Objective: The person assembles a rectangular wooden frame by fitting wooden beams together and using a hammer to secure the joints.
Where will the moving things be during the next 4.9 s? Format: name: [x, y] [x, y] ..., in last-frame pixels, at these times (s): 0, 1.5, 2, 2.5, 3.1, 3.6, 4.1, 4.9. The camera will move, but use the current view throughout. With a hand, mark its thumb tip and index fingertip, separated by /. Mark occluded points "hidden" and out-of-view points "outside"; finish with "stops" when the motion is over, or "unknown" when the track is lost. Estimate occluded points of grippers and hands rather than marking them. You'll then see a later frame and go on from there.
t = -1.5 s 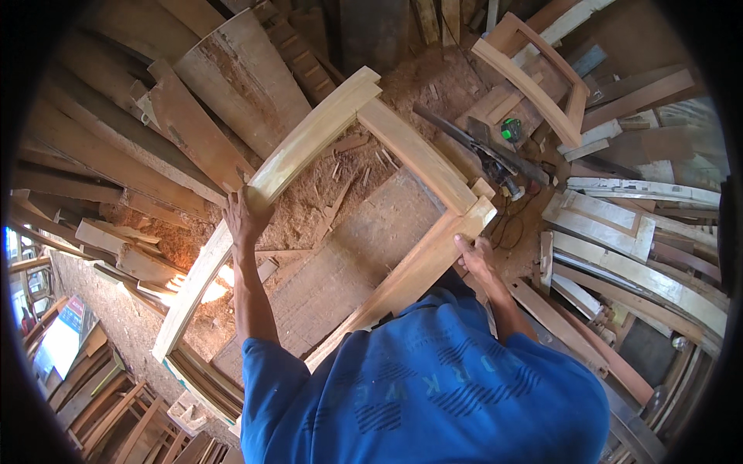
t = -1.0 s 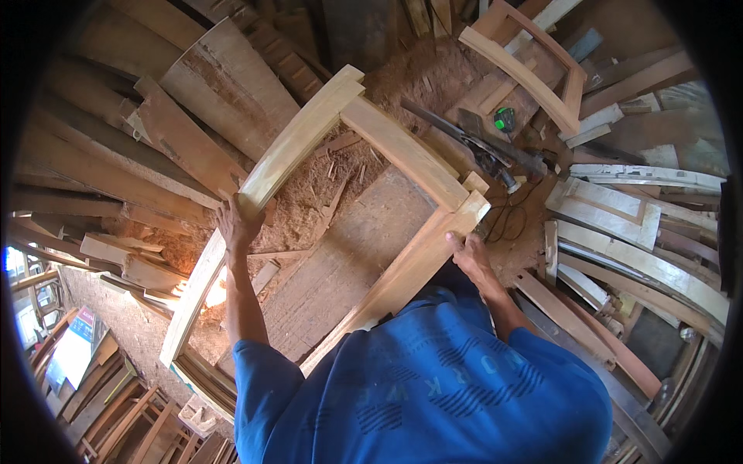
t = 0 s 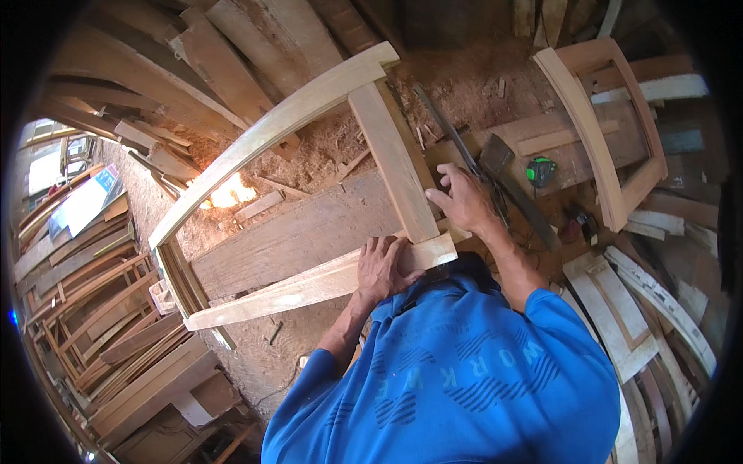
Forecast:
long pale wooden frame with curved rails: [331, 278] [301, 289] [335, 280] [335, 282] [309, 283] [310, 285] [310, 285] [321, 288]
left hand: [421, 273]/[405, 238] [350, 114]/[328, 83] [334, 127]/[315, 89] [328, 132]/[305, 97] [291, 251]/[263, 242] [250, 299]/[246, 310] [367, 247]/[355, 215] [410, 273]/[391, 236]
right hand: [430, 191]/[442, 170] [413, 166]/[438, 136] [434, 142]/[445, 129] outside outside [329, 196]/[327, 169] [454, 182]/[469, 167] [399, 76]/[401, 41]

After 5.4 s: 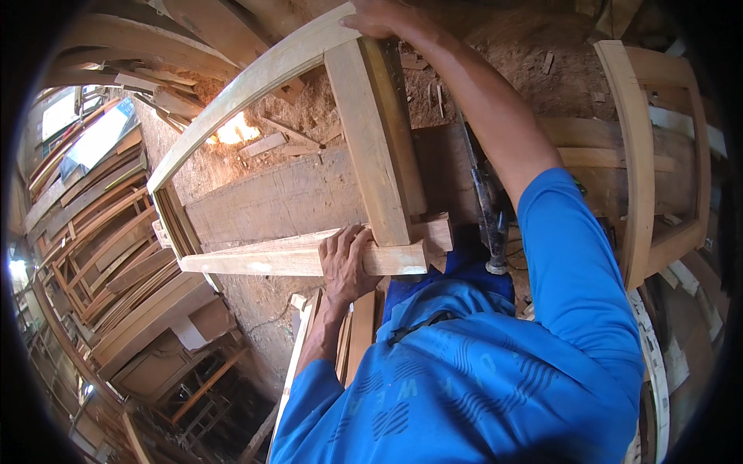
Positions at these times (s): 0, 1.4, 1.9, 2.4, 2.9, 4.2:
left hand: [383, 266]/[369, 231] [382, 266]/[373, 235] [392, 243]/[378, 234] [388, 239]/[377, 237] [361, 224]/[337, 202] [207, 148]/[200, 130]
right hand: [346, 29]/[347, 16] [336, 26]/[343, 21] [345, 35]/[352, 15] [341, 36]/[349, 15] [390, 113]/[394, 76] [329, 269]/[335, 260]

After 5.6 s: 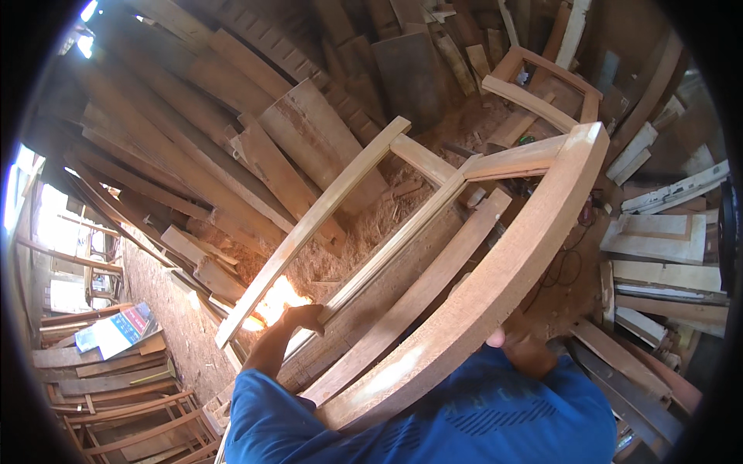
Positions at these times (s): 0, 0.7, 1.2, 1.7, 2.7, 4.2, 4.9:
long pale wooden frame with curved rails: [482, 296] [483, 262] [451, 188] [373, 148] [402, 134] [478, 86] [528, 171]
left hand: [320, 336]/[318, 316] [349, 359]/[349, 334] [348, 262]/[351, 220] [305, 246]/[289, 192] [489, 187]/[471, 161] [489, 109]/[445, 102] [500, 111]/[509, 105]
right hand: [486, 343]/[456, 294] [490, 338]/[454, 286] [413, 250]/[396, 251] [456, 139]/[481, 112] [497, 66]/[473, 64] [523, 50]/[460, 33] [525, 138]/[503, 119]

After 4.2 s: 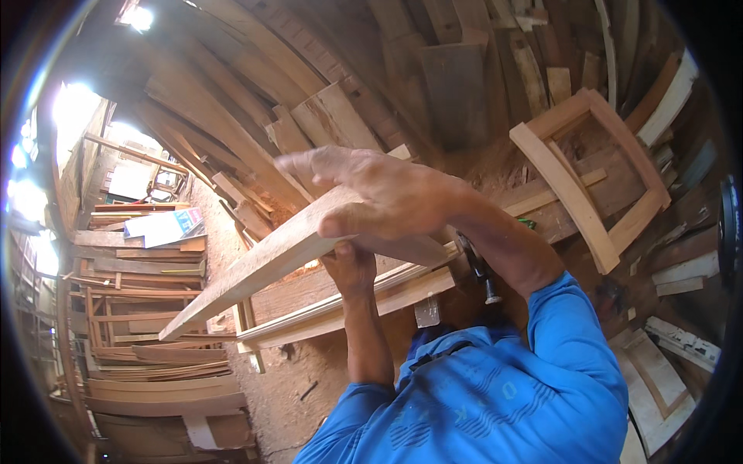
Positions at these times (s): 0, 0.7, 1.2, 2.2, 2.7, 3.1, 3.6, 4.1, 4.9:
long pale wooden frame with curved rails: [296, 241] [313, 281] [308, 266] [292, 226] [263, 244] [265, 228] [266, 217] [270, 184] [263, 200]
left hand: [341, 245]/[333, 209] [315, 266]/[333, 261] [321, 254]/[335, 255] [300, 251]/[309, 198] [345, 209]/[350, 172] [370, 245]/[361, 207] [255, 221]/[247, 213] [239, 189]/[240, 184] [234, 191]/[235, 193]
right hand: [321, 229]/[302, 171] [386, 280]/[377, 250] [392, 281]/[382, 258] [378, 246]/[384, 211] [386, 174]/[382, 149] [385, 159]/[380, 140] [377, 162]/[373, 140] [358, 173]/[378, 143] [353, 158]/[354, 126]

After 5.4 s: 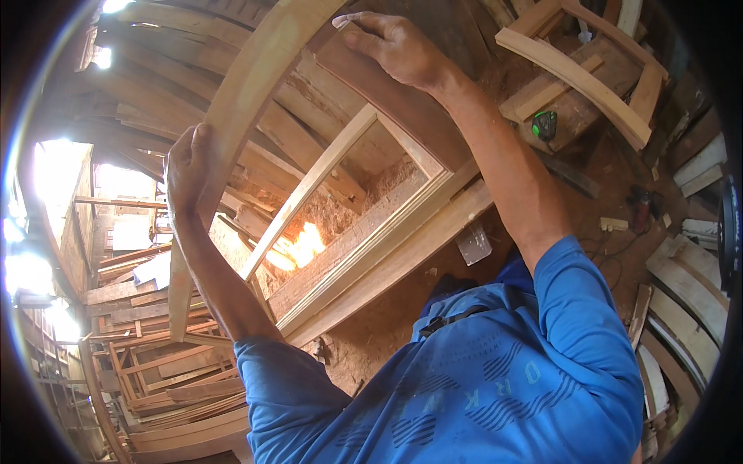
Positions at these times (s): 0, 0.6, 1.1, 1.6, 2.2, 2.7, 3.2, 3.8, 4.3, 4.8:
long pale wooden frame with curved rails: [236, 116] [221, 141] [254, 156] [211, 211] [284, 182] [300, 185] [300, 190] [305, 181] [310, 177] [300, 183]
hand saw: [512, 161] [512, 161] [512, 161] [512, 161] [512, 161] [512, 161] [512, 161] [512, 161] [501, 153] [502, 119]
left hand: [202, 122]/[206, 137] [226, 133]/[222, 147] [331, 156]/[306, 166] [358, 153]/[336, 155] [389, 135]/[384, 146] [382, 143]/[380, 153] [356, 160]/[357, 173] [372, 161]/[359, 145] [379, 169]/[362, 142] [378, 161]/[352, 134]
right hand: [340, 36]/[334, 27] [370, 59]/[361, 51] [388, 88]/[375, 68] [400, 106]/[401, 87] [437, 119]/[453, 119] [449, 143]/[473, 150] [446, 162]/[470, 161] [498, 150]/[522, 127] [509, 175]/[519, 149] [508, 152]/[527, 145]

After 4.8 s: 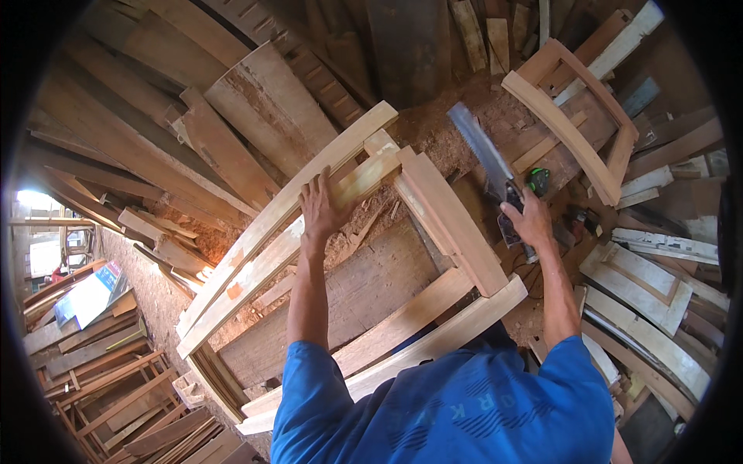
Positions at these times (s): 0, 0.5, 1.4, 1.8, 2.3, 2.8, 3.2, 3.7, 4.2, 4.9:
hand saw: [488, 160] [523, 158] [528, 165] stops
dark hatchet-style hammer: [529, 207] [529, 207] [512, 200] [519, 215] [526, 226] [512, 251] [479, 242] [521, 298] [513, 305] [528, 301]
chisel with round-ended handle: [528, 249] [528, 249] [526, 249] [518, 221] [519, 224] [498, 270] [339, 226] [345, 173] [353, 177] [366, 176]
left hand: [356, 201]/[323, 165] [322, 235]/[302, 205] [326, 238]/[309, 206] [345, 220]/[322, 187] [450, 221]/[425, 191] [471, 264]/[499, 231] [414, 202]/[417, 184] [432, 128]/[426, 129] [433, 142]/[429, 138] [435, 151]/[433, 146]
right hand: [505, 206]/[520, 198] [536, 182]/[552, 171] [510, 215]/[523, 198] [512, 227]/[522, 215] [516, 232]/[524, 225] [499, 228]/[495, 232] [466, 239]/[457, 239] [469, 301]/[495, 259] [457, 306]/[485, 267] [465, 292]/[491, 257]

